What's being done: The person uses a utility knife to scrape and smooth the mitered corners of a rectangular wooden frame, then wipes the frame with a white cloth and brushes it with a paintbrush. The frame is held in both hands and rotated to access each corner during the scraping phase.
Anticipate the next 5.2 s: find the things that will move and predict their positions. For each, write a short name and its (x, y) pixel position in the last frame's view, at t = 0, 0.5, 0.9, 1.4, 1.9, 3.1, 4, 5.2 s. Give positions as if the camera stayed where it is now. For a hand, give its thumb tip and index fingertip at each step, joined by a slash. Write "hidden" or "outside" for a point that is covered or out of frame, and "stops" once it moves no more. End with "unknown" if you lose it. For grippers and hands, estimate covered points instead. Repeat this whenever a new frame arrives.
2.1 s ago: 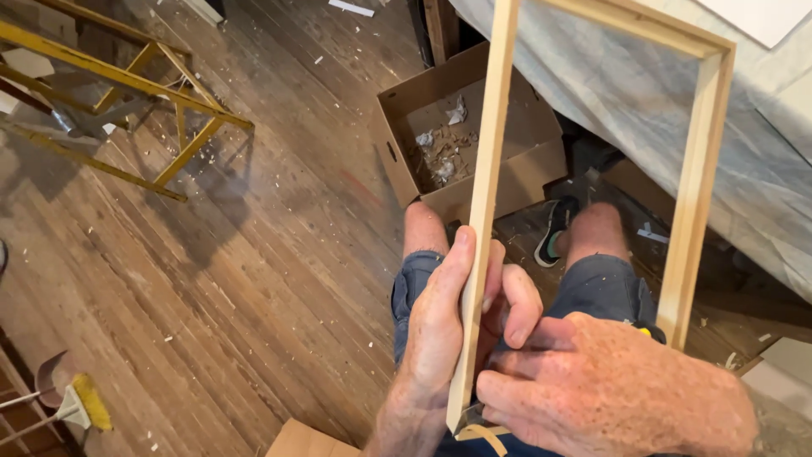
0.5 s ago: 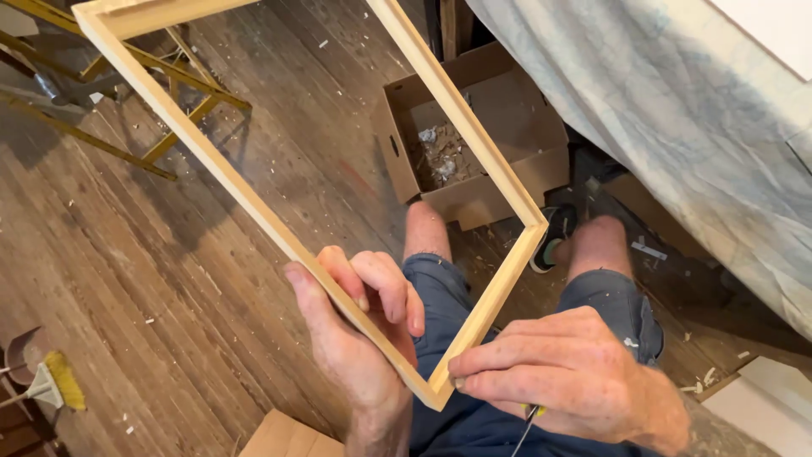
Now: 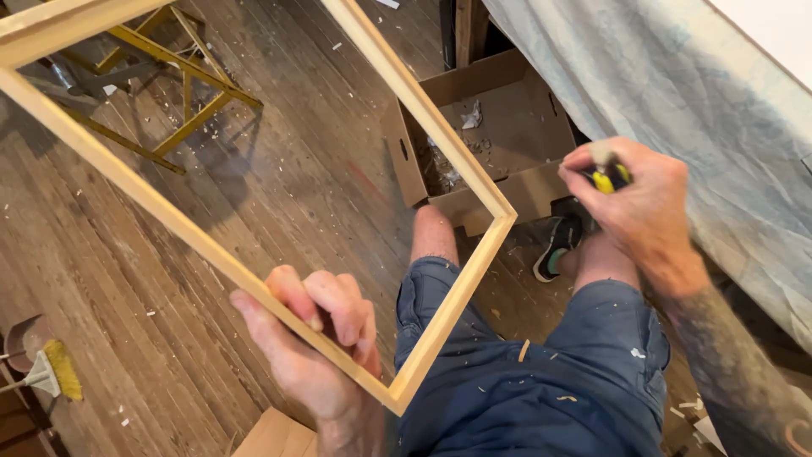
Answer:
rectangular wooden frame: (457, 302) (443, 306) (452, 309) (477, 318) (487, 332) (506, 295) (525, 300) (540, 290)
yellow and black utility knife: (608, 176) (580, 132) (594, 239) (540, 305) (563, 310) (580, 351) (579, 368) (589, 362)
left hand: (235, 298)/(309, 320) (200, 319)/(276, 333) (202, 374)/(272, 374) (305, 385)/(296, 377) (294, 380)/(363, 391) (489, 385)/(490, 300) (500, 373)/(508, 306) (518, 357)/(524, 303)
right hand: (564, 169)/(567, 165) (542, 119)/(558, 128) (538, 214)/(515, 178) (486, 316)/(528, 189) (549, 251)/(546, 210) (528, 331)/(547, 343) (540, 353)/(555, 364) (555, 338)/(564, 361)

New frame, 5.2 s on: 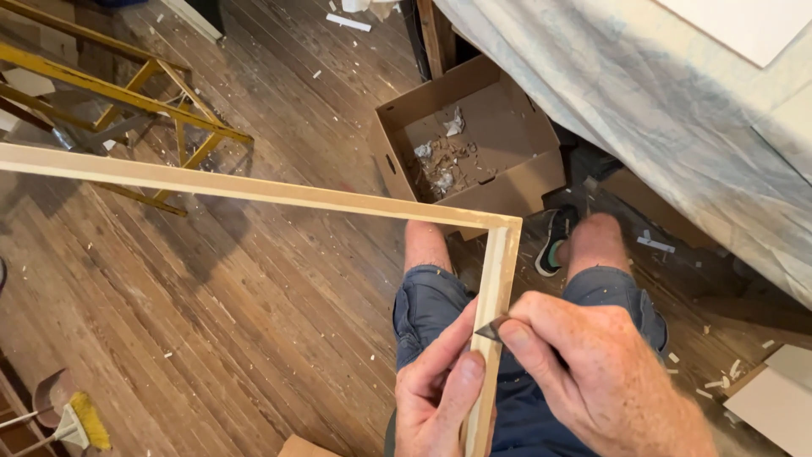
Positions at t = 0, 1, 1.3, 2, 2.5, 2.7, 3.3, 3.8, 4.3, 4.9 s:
rectangular wooden frame: (496, 286) (500, 275) (481, 267) (503, 269) (501, 269) (503, 267) (514, 274) (526, 275) (536, 276) (465, 268)
yellow and black utility knife: (546, 349) (556, 346) (543, 375) (558, 343) (558, 367) (561, 345) (566, 353) (573, 353) (580, 360) (591, 353)
left hand: (478, 353)/(485, 300) (487, 349)/(491, 291) (470, 339)/(466, 286) (491, 344)/(490, 289) (485, 344)/(487, 292) (489, 349)/(489, 291) (499, 348)/(498, 292) (509, 352)/(511, 294) (520, 353)/(521, 293) (461, 321)/(457, 274)
right hand: (509, 330)/(525, 352) (520, 324)/(520, 343) (509, 351)/(522, 371) (524, 321)/(525, 340) (521, 344)/(515, 352) (526, 317)/(534, 343) (534, 328)/(549, 351) (538, 330)/(546, 351) (549, 330)/(550, 353) (586, 352)/(547, 250)

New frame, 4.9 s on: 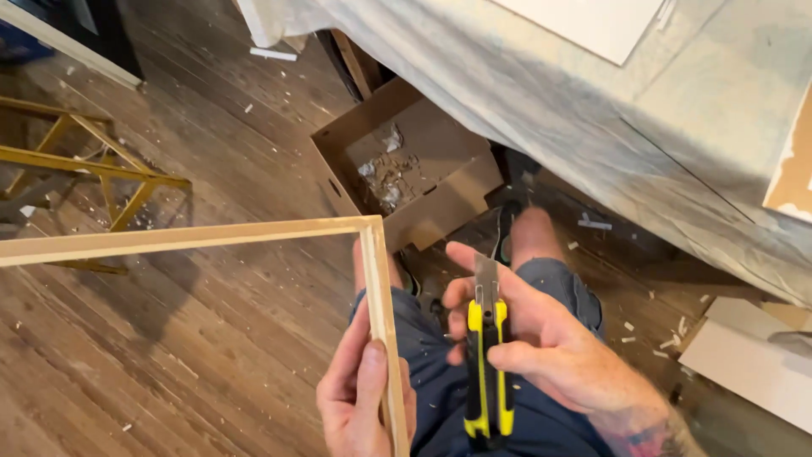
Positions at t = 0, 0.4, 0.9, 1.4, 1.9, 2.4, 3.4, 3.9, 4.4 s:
rectangular wooden frame: (378, 292) (374, 292) (403, 295) (425, 293) (443, 297) (437, 292) (448, 291) (437, 287) (449, 283)
yellow and black utility knife: (487, 355) (498, 373) (491, 368) (487, 358) (499, 365) (501, 363) (511, 365) (507, 387) (507, 372)
left hand: (377, 345)/(373, 299) (374, 341)/(370, 295) (396, 347)/(397, 300) (416, 363)/(416, 311) (432, 369)/(433, 312) (428, 366)/(428, 310) (435, 367)/(437, 310) (428, 359)/(429, 306) (441, 353)/(436, 303)
right hand: (480, 356)/(441, 265) (478, 358)/(457, 309) (479, 338)/(462, 359) (446, 343)/(468, 367) (459, 352)/(470, 371) (459, 347)/(472, 363) (470, 353)/(478, 367) (471, 372)/(488, 391) (468, 357)/(486, 373)

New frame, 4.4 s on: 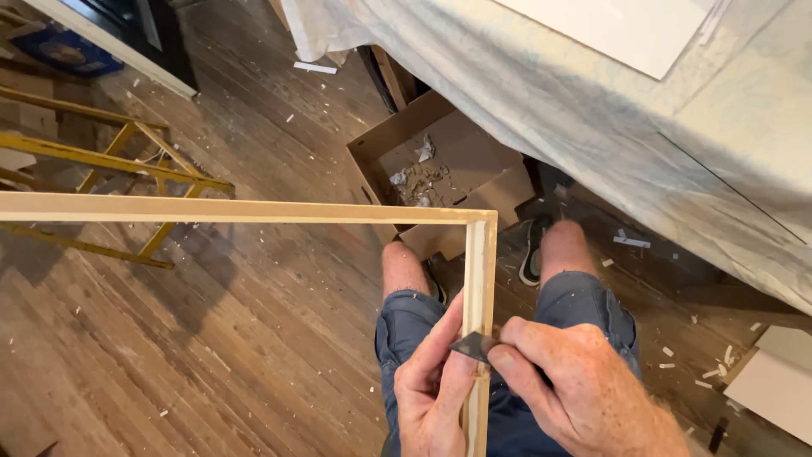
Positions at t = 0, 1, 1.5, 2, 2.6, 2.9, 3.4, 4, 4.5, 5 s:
rectangular wooden frame: (480, 282) (469, 275) (467, 273) (458, 265) (452, 254) (463, 239) (468, 226) (463, 218) (470, 223) (476, 227)
yellow and black utility knife: (535, 372) (534, 379) (539, 411) (527, 363) (530, 393) (528, 343) (539, 346) (528, 365) (533, 336) (542, 350)
left hand: (469, 348)/(466, 301) (462, 339)/(460, 291) (455, 337)/(453, 291) (458, 332)/(449, 282) (444, 312)/(443, 263) (452, 285)/(456, 240) (456, 265)/(451, 223) (451, 257)/(446, 217) (458, 257)/(455, 217) (467, 258)/(465, 220)
right hand: (496, 354)/(514, 372) (497, 363)/(501, 375) (500, 388)/(508, 399) (487, 341)/(502, 361) (486, 374)/(512, 392) (488, 323)/(525, 347) (491, 326)/(521, 349) (486, 344)/(516, 361) (493, 313)/(526, 336) (502, 329)/(526, 351)

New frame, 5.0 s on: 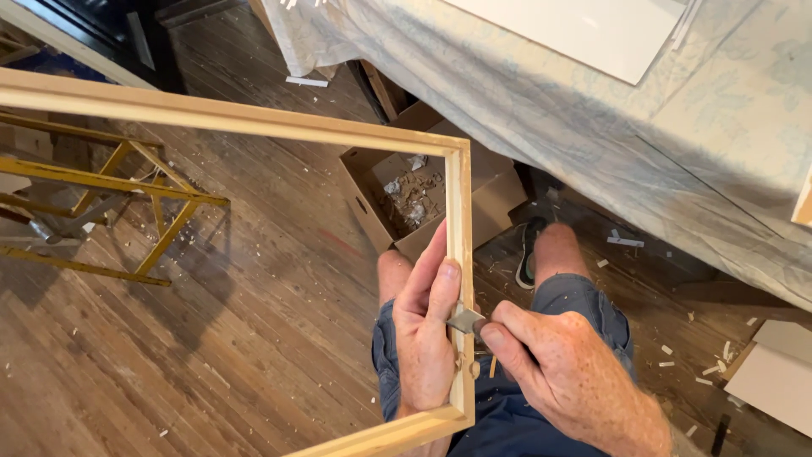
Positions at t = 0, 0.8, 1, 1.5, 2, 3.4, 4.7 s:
rectangular wooden frame: (459, 235) (466, 238) (458, 234) (467, 231) (469, 229) (453, 213) (444, 206)
yellow and black utility knife: (528, 353) (527, 364) (529, 386) (546, 372) (531, 370) (521, 396) (513, 407)
left hand: (451, 266)/(449, 229) (453, 268)/(451, 231) (448, 268)/(444, 228) (457, 267)/(453, 227) (457, 265)/(454, 224) (445, 252)/(439, 211) (434, 245)/(430, 206)
right hand: (488, 334)/(513, 355) (487, 344)/(508, 360) (491, 362)/(515, 379) (507, 350)/(512, 359) (490, 352)/(517, 369) (480, 375)/(506, 389) (473, 388)/(490, 398)

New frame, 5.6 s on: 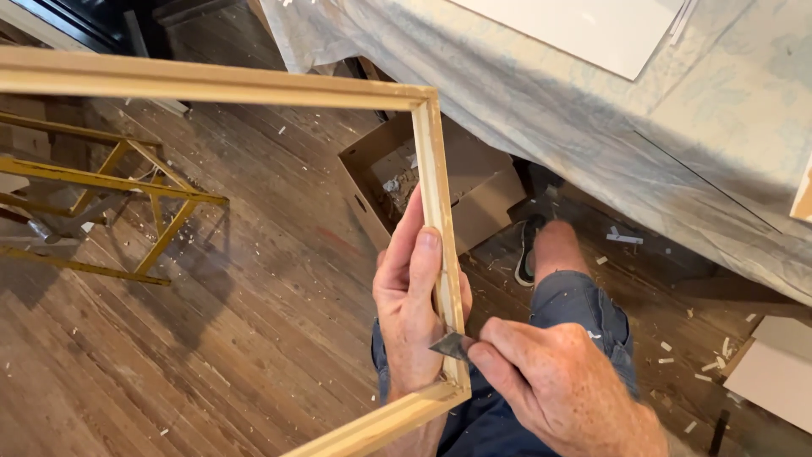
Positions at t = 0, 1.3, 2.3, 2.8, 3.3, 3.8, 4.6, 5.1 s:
rectangular wooden frame: (435, 197) (447, 195) (418, 216) (394, 236) (216, 362) (355, 283) (356, 160) (441, 260)
yellow and black utility knife: (511, 371) (529, 387) (470, 247) (429, 164) (431, 228) (503, 257) (460, 216) (473, 198)
left hand: (430, 238)/(424, 191) (440, 246)/(429, 204) (415, 253)/(415, 234) (392, 303)/(389, 256) (292, 286)/(294, 262) (268, 359)/(230, 328) (244, 358)/(255, 325) (214, 388)/(253, 340)
right hand: (476, 350)/(510, 369) (485, 375)/(518, 399) (421, 237)/(435, 185) (377, 184)/(382, 171) (374, 212)/(382, 204) (420, 246)/(440, 222) (402, 205)/(397, 160) (429, 151)/(440, 102)

